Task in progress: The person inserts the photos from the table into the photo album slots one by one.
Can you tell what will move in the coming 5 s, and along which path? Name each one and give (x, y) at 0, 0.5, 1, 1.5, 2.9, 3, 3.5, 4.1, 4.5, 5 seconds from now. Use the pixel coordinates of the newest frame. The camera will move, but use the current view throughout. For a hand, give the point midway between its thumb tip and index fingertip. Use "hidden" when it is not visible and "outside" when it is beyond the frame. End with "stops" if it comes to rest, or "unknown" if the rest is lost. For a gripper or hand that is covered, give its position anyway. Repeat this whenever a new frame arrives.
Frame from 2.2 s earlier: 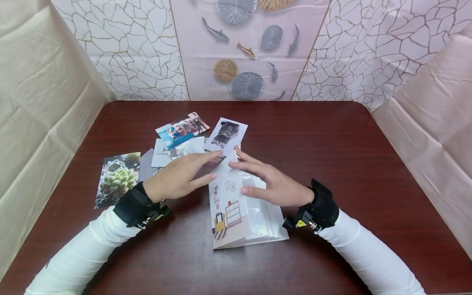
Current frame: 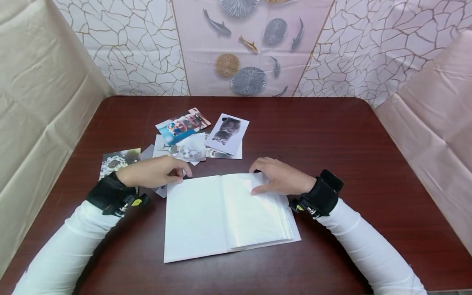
white photo album with illustrated cover: (227, 216) (242, 219) stops
photo of a gray cat on a white background: (227, 133) (227, 133) (227, 133) (230, 133) (222, 125) (220, 128) (218, 120) (211, 137) (217, 149) (223, 146)
left hand: (192, 180) (196, 182) (212, 153) (225, 143) (213, 121) (211, 120) (203, 118) (198, 121) (203, 130) (209, 133)

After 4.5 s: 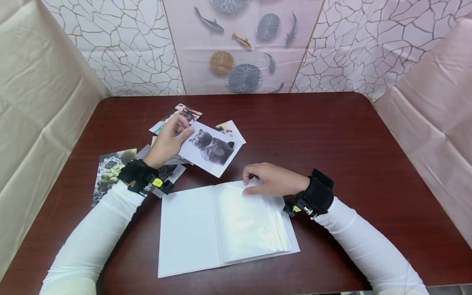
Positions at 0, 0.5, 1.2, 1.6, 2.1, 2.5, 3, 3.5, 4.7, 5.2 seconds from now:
photo of a gray cat on a white background: (211, 148) (218, 144) (220, 147) (219, 150) (218, 152) (219, 154) (222, 157) (226, 162) (229, 167) (230, 171)
left hand: (197, 129) (204, 132) (204, 136) (206, 139) (206, 137) (209, 137) (213, 138) (217, 140) (222, 144) (224, 147)
right hand: (250, 189) (252, 184) (251, 181) (252, 181) (253, 180) (254, 172) stops

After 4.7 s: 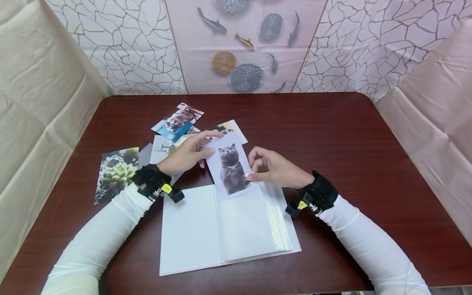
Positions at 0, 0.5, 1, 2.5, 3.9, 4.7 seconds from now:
photo of a gray cat on a white background: (231, 166) (233, 171) (235, 176) (239, 200) (244, 211) (246, 217)
left hand: (224, 143) (227, 146) (230, 152) (235, 167) (237, 176) (237, 180)

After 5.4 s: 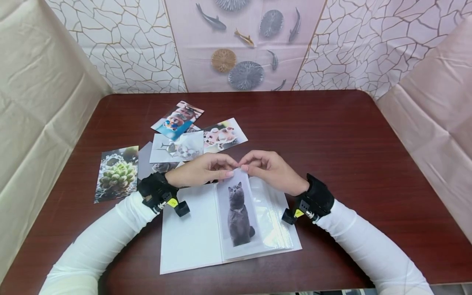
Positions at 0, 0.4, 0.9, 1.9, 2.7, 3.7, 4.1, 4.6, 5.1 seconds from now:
photo of a gray cat on a white background: (240, 214) (233, 212) (222, 211) hidden hidden hidden hidden hidden hidden
left hand: (240, 171) (231, 175) (218, 175) (197, 191) (180, 159) (173, 148) (170, 151) (168, 149) (169, 136)
right hand: (246, 167) (247, 175) (249, 186) (250, 186) (252, 186) (250, 186) (250, 186) (250, 186) (244, 192)

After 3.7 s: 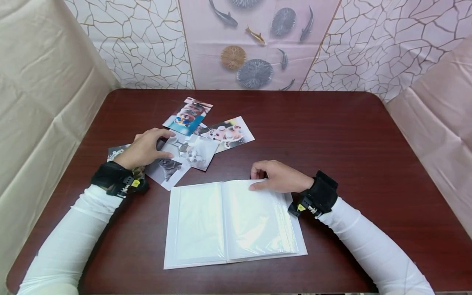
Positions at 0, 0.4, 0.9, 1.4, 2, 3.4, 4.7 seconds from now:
white photo album with illustrated cover: (228, 222) (228, 222) (228, 222) (228, 222) (234, 221) (236, 228) (236, 228)
pale still-life photo with white flowers: (189, 149) (189, 150) (190, 150) (192, 149) (191, 147) (206, 161) (219, 150)
left hand: (180, 145) (176, 147) (175, 146) (177, 133) (176, 129) (197, 133) (200, 192)
right hand: (257, 185) (257, 186) (257, 185) (251, 191) (253, 192) (232, 155) (243, 145)

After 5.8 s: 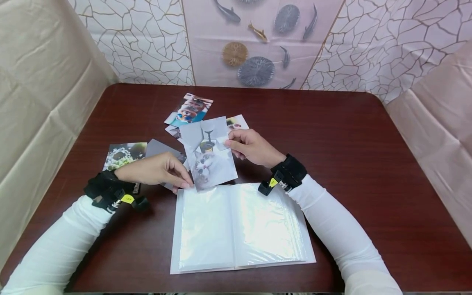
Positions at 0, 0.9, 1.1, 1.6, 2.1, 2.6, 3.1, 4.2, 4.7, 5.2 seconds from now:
pale still-life photo with white flowers: (208, 152) (207, 151) (206, 155) (203, 158) (204, 162) (205, 165) (207, 169) (209, 177) (209, 183) (209, 191)
left hand: (195, 187) (193, 185) (194, 186) (193, 190) (193, 190) (193, 191) (193, 191) (201, 162) (201, 166) (202, 170)
right hand: (234, 146) (232, 148) (231, 150) (230, 155) (229, 158) (224, 142) (225, 145) (223, 152) (223, 157) (222, 160)

